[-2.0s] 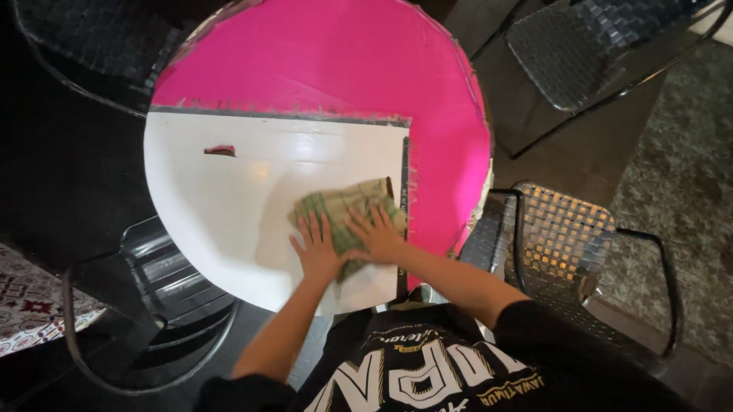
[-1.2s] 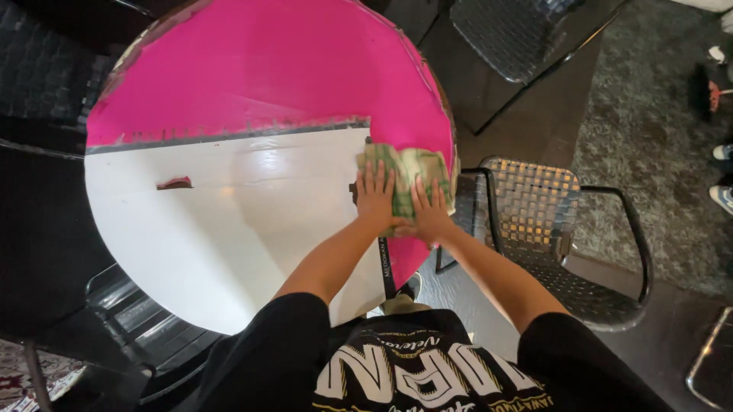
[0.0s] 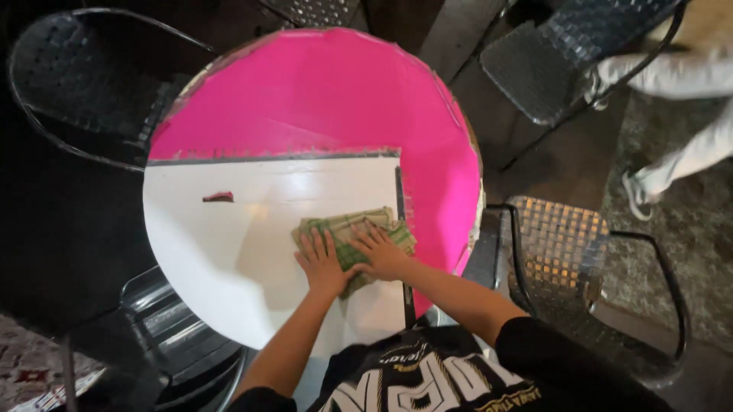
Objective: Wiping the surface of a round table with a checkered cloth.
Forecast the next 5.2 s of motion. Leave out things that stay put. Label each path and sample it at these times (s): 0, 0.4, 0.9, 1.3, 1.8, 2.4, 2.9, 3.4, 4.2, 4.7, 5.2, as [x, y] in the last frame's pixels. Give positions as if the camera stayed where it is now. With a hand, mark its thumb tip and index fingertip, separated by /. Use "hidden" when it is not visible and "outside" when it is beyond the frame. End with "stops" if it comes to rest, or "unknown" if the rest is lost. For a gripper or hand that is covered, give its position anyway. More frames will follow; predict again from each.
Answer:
green checkered cloth: [354, 244] [389, 196] [411, 181] [410, 181] [421, 159] [438, 207] [429, 252] [446, 261] [419, 276] [386, 271] [386, 282]
pink and white round table: [313, 190] [313, 190] [313, 190] [313, 190] [306, 174] [316, 189] [343, 180] [342, 197] stops
left hand: [359, 270]/[326, 232] [392, 218]/[370, 177] [415, 206]/[396, 163] [317, 297]/[278, 325] [300, 321]/[310, 345] [259, 316]/[276, 333] [238, 240]/[188, 260] [426, 260]/[406, 225] [383, 272]/[360, 250] [370, 327]/[346, 302] [317, 309]/[283, 275]
right hand: [352, 272]/[348, 239] [386, 216]/[392, 189] [409, 198]/[414, 172] [403, 197]/[409, 162] [443, 153]/[453, 160] [461, 214]/[474, 226] [441, 272]/[454, 277] [461, 286]/[470, 286] [463, 265]/[462, 249] [422, 287]/[435, 264] [348, 296]/[369, 262]

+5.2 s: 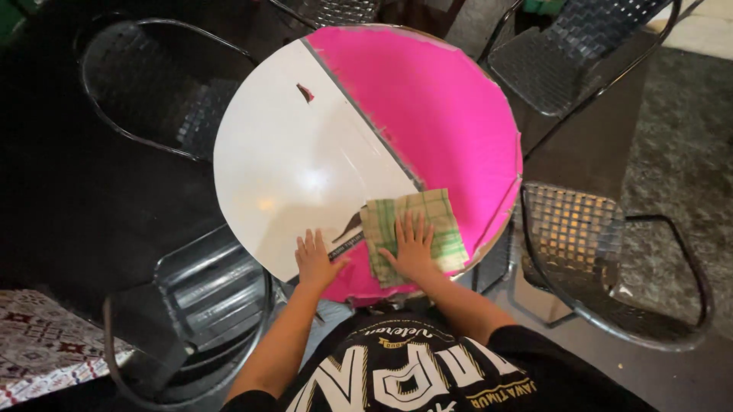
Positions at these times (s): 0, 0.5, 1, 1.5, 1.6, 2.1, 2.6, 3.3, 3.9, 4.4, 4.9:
green checkered cloth: [413, 236] [453, 207] [415, 239] [472, 208] [471, 212] [443, 235] [454, 213] [440, 214] [373, 196] [384, 214] [456, 201]
left hand: [349, 263]/[317, 232] [349, 275]/[318, 231] [352, 276]/[320, 232] [358, 278]/[323, 232] [361, 277]/[326, 231] [409, 224]/[377, 200] [414, 212]/[393, 193] [423, 202]/[408, 197] [374, 198]/[359, 176] [406, 246]/[390, 216] [473, 234]/[473, 201]
right hand: [378, 250]/[397, 217] [428, 216]/[444, 185] [375, 272]/[384, 233] [447, 212]/[474, 186] [437, 223]/[466, 193] [428, 256]/[438, 214] [413, 238]/[433, 198] [454, 220]/[469, 214] [410, 208]/[415, 189] [475, 236]/[490, 248] [467, 249]/[473, 263]

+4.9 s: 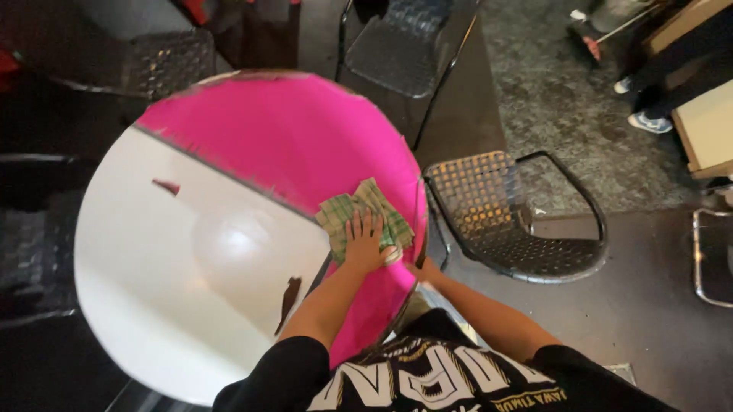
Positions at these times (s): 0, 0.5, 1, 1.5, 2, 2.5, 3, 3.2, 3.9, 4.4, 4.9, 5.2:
green checkered cloth: [364, 223] [352, 173] [394, 202] [390, 185] [360, 146] [343, 149] [291, 172] [324, 136] [339, 242] [365, 169] [339, 288] [357, 217]
left hand: [395, 249]/[380, 216] [374, 187]/[353, 159] [428, 229]/[413, 199] [420, 208]/[403, 175] [375, 178]/[359, 147] [283, 236]/[236, 222] [280, 237]/[233, 222] [283, 236]/[237, 223] [280, 234]/[234, 222] stops
right hand: [398, 260]/[409, 267] [407, 261]/[425, 263] [408, 261]/[424, 262] [405, 258]/[422, 256] [366, 161]/[370, 148] [323, 157]/[344, 127] [287, 187]/[275, 150] [315, 151]/[320, 113] [340, 265]/[315, 231] [361, 183]/[364, 145] [340, 328]/[315, 288] [348, 228]/[348, 189]

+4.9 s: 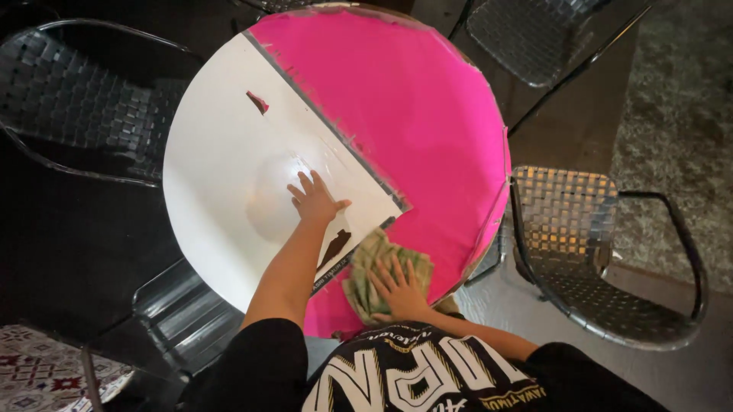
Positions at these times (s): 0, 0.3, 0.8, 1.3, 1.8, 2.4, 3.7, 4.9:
green checkered cloth: [387, 279] [432, 217] [422, 247] [447, 181] [442, 181] [402, 250] [462, 126] [451, 129]
right hand: [373, 315]/[366, 270] [419, 224]/[435, 185] [402, 281]/[416, 241] [431, 194]/[453, 157] [420, 208]/[438, 170] [382, 271]/[387, 230] [448, 142]/[471, 111] [437, 145]/[456, 112]

